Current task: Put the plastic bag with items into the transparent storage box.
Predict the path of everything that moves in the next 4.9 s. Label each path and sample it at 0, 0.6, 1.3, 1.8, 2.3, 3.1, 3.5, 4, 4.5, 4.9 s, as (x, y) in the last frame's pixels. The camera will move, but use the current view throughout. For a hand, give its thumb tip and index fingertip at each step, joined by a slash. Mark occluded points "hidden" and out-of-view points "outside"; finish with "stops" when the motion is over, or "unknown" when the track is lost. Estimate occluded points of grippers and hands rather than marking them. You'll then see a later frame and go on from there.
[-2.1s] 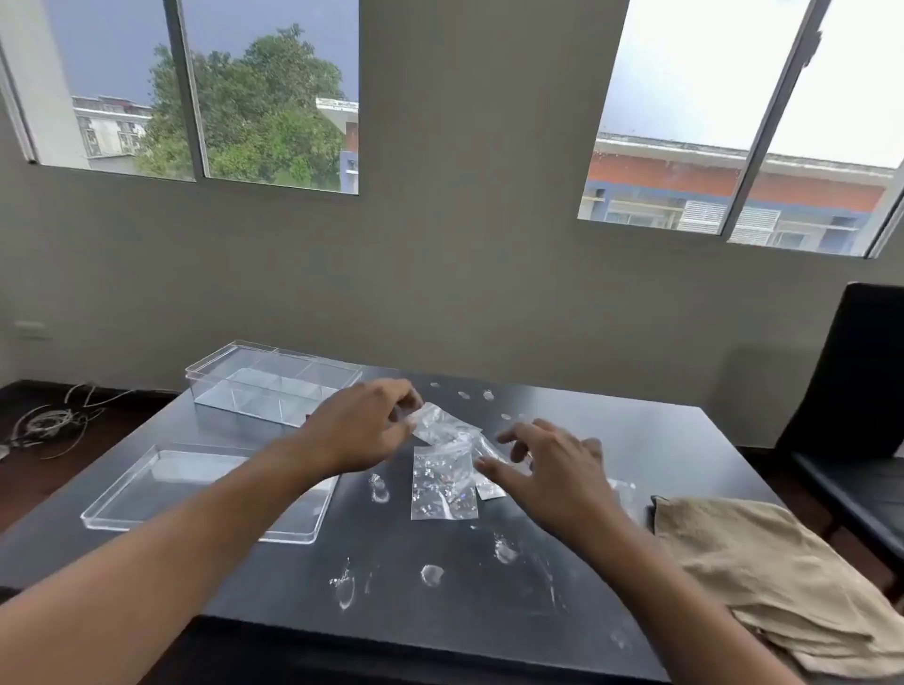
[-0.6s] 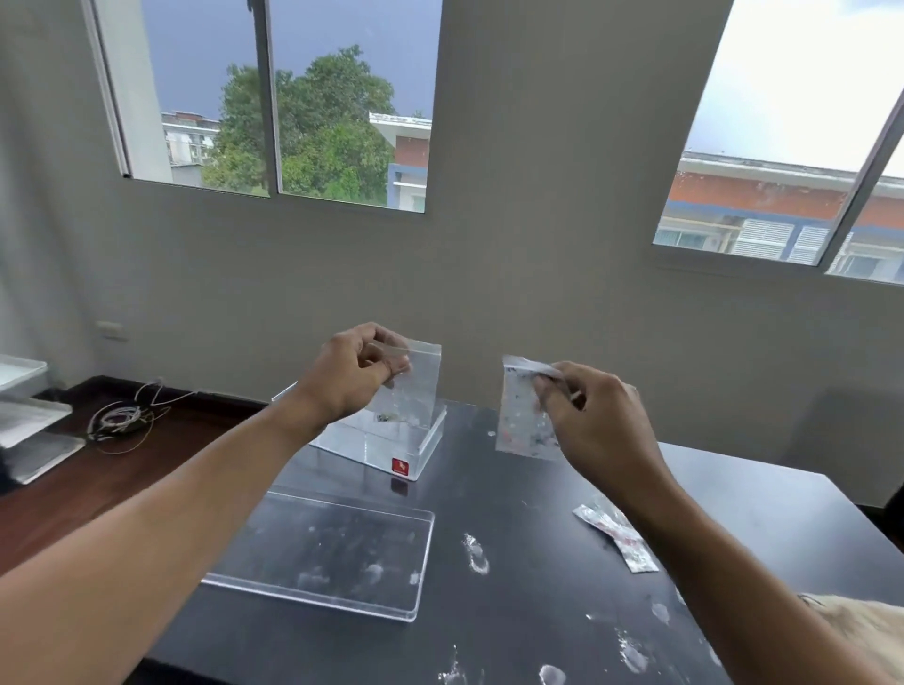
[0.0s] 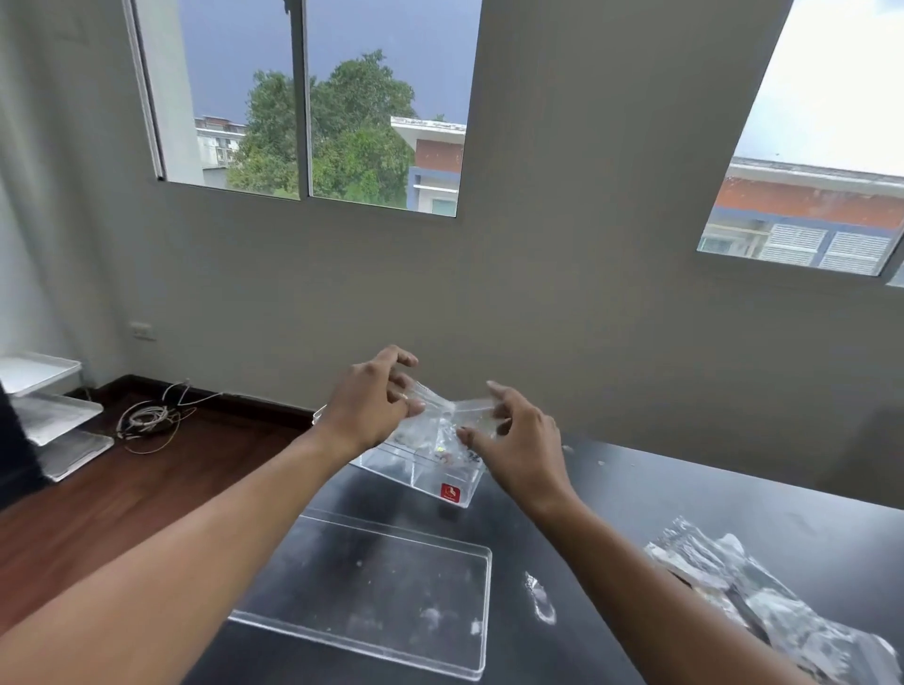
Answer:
small clear bag of metallic charms: (421, 418) (423, 437) (433, 447) hidden hidden hidden hidden hidden hidden hidden
clear bag of tiny beads: (469, 431) (462, 447) (458, 461) (451, 463) hidden hidden hidden hidden hidden hidden
small clear bag of pinkish charms: hidden hidden hidden hidden hidden (716, 561) (711, 548) (681, 513) (611, 476) (438, 403)
clear bag of pale charms: hidden hidden hidden hidden (843, 670) outside outside outside (717, 498) (532, 438)
left hand: (422, 408)/(414, 368) (419, 442)/(421, 435) (413, 426)/(431, 435) (420, 434)/(399, 459) (545, 462)/(545, 449) (720, 582)/(669, 531) (699, 567)/(677, 559) (688, 537)/(662, 519) (605, 470)/(597, 482) (432, 398)/(423, 405)
right hand: (457, 431)/(483, 388) (445, 484)/(461, 450) (463, 452)/(468, 458) (463, 446)/(474, 484) (650, 508)/(641, 502) (767, 620)/(770, 575) (802, 670)/(808, 592) (817, 656)/(816, 628) (700, 458)/(709, 472) (541, 437)/(549, 403)

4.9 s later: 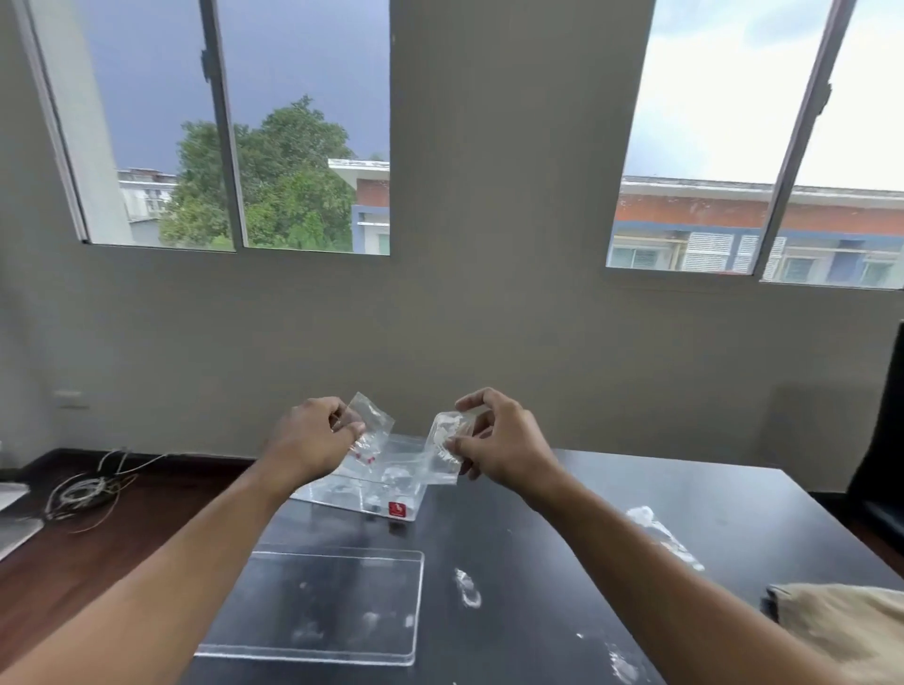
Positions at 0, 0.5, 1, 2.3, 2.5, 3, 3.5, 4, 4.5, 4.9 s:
small clear bag of pinkish charms: (366, 428) (355, 448) hidden hidden hidden hidden hidden hidden hidden hidden
clear bag of pale charms: (445, 446) (396, 467) (391, 477) hidden hidden hidden hidden hidden hidden hidden
tiny clear plastic bag: hidden hidden hidden (625, 561) (619, 554) (587, 509) (336, 462) (282, 447) (281, 451) (293, 439)
clear bag with red charms: (664, 537) (664, 537) (664, 537) (658, 544) (652, 539) (637, 490) (433, 423) (308, 417) (305, 441) (310, 448)
left hand: (360, 425)/(353, 431) (355, 450)/(350, 425) (365, 455)/(362, 436) (629, 547)/(596, 524) (628, 558)/(593, 538) (589, 501)/(577, 499) (340, 449)/(322, 442) (284, 442)/(271, 432) (294, 448)/(281, 435) (307, 453)/(292, 433)
right hand: (456, 445)/(460, 415) (394, 463)/(400, 459) (393, 466)/(407, 466) (645, 555)/(632, 487) (649, 562)/(633, 493) (655, 496)/(660, 501) (451, 421)/(455, 425) (329, 422)/(328, 420) (314, 421)/(308, 416) (317, 438)/(308, 430)

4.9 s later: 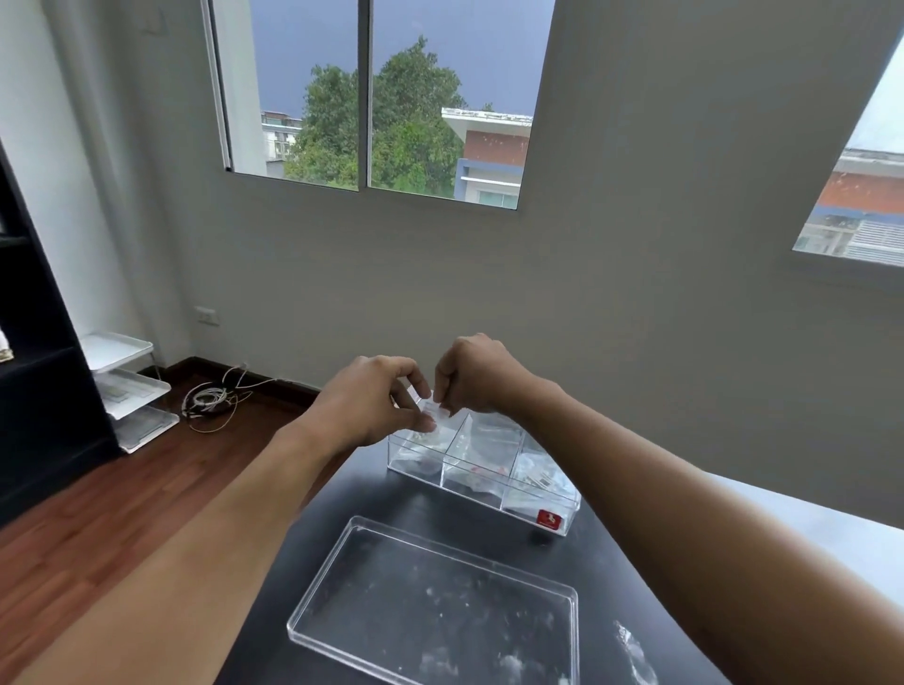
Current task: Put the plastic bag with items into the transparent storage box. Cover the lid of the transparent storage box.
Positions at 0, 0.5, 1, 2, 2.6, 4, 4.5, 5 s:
transparent box lid: (439, 607) (439, 607) (439, 607) (442, 628) (479, 442) (485, 436) (493, 447) (499, 449)
left hand: (438, 428)/(423, 401) (438, 426)/(427, 402) (421, 398)/(425, 399) outside/(404, 542) (374, 422)/(397, 381) (407, 403)/(414, 386) (407, 414)/(426, 402) (403, 409)/(422, 403)
right hand: (447, 411)/(438, 400) (458, 408)/(456, 397) (464, 397)/(457, 400) outside/(484, 550) (614, 424)/(580, 397) (522, 504)/(542, 405) (521, 513)/(559, 414) (526, 521)/(540, 415)

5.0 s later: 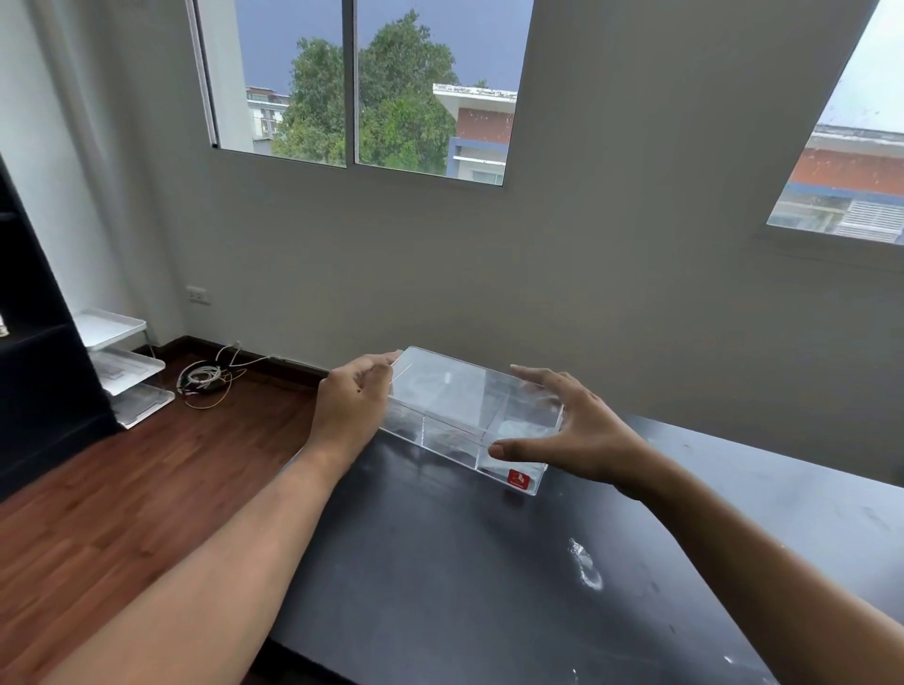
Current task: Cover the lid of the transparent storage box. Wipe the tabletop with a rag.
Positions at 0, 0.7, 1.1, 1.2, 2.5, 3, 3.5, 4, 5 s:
transparent box lid: (472, 397) (465, 395) (453, 366) stops
transparent divided storage box: (465, 428) (461, 423) (451, 391) stops
left hand: (385, 364)/(404, 360) (387, 366)/(384, 395) (389, 353)/(393, 340) (386, 352)/(388, 339) outside outside outside/(864, 612) (687, 535)/(682, 534) (538, 505)/(554, 494)
right hand: (492, 453)/(509, 367) (487, 453)/(508, 374) (481, 415)/(495, 347) (477, 415)/(491, 351) outside outside outside outside/(893, 580) (796, 669)/(785, 580)

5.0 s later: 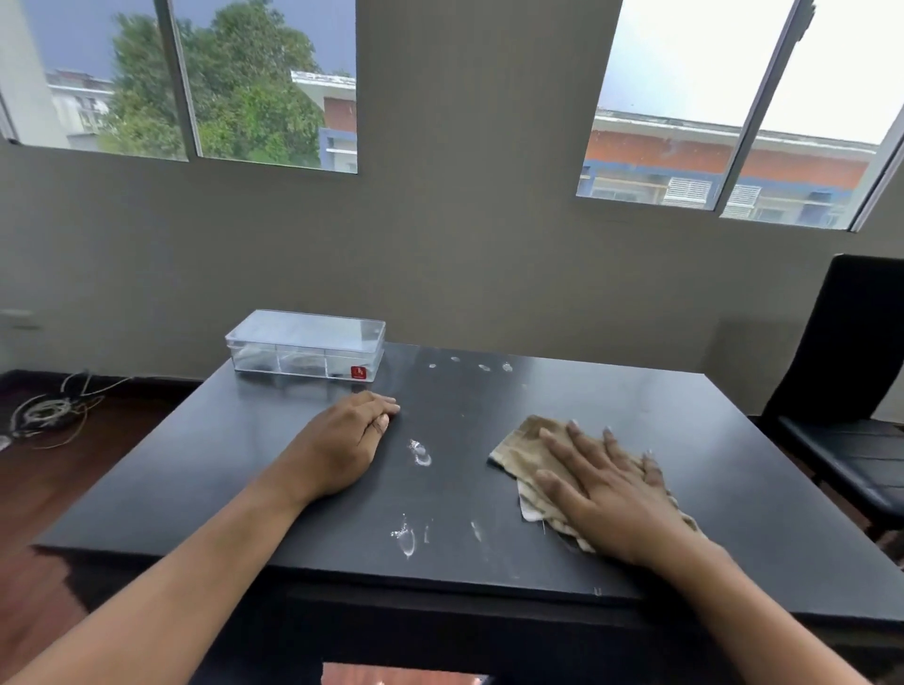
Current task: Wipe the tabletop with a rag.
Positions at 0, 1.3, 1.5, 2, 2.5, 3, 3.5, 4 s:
beige rag: (586, 487) (474, 470) (464, 534) (482, 549) (431, 550) (524, 567) (514, 582) (524, 577)
left hand: (381, 419)/(398, 411) (364, 423)/(391, 408) (372, 424)/(395, 410) (385, 426)/(412, 413) (391, 431)/(415, 421) (386, 430)/(414, 419) (367, 429)/(397, 423) (367, 429)/(397, 422)
right hand: (543, 472)/(546, 426) (426, 457)/(421, 430) (404, 533)/(391, 487) (408, 573)/(409, 520) (346, 566)/(370, 521) (440, 578)/(453, 535) (453, 591)/(437, 550) (459, 592)/(441, 559)

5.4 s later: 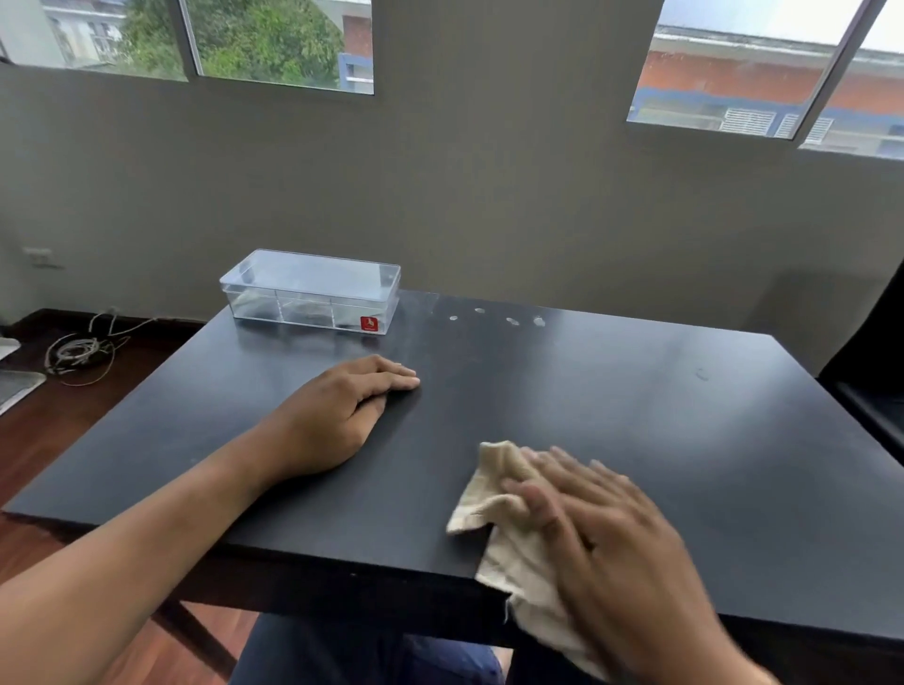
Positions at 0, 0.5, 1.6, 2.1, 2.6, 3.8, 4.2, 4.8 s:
beige rag: (534, 544) (536, 338) (505, 388) (849, 521) (791, 431) (422, 436) (390, 444) (602, 525)
left hand: (380, 391)/(415, 381) (388, 390)/(421, 367) (424, 397)/(450, 389) (596, 415)/(606, 395) (539, 421)/(555, 397) (313, 417)/(336, 383) (223, 441)/(242, 401) (438, 476)/(453, 414)
right hand: (524, 496)/(498, 457) (513, 316)/(519, 299) (481, 370)/(467, 340) (819, 483)/(808, 438) (753, 398)/(763, 376) (418, 402)/(405, 369) (347, 429)/(326, 396) (581, 524)/(552, 461)

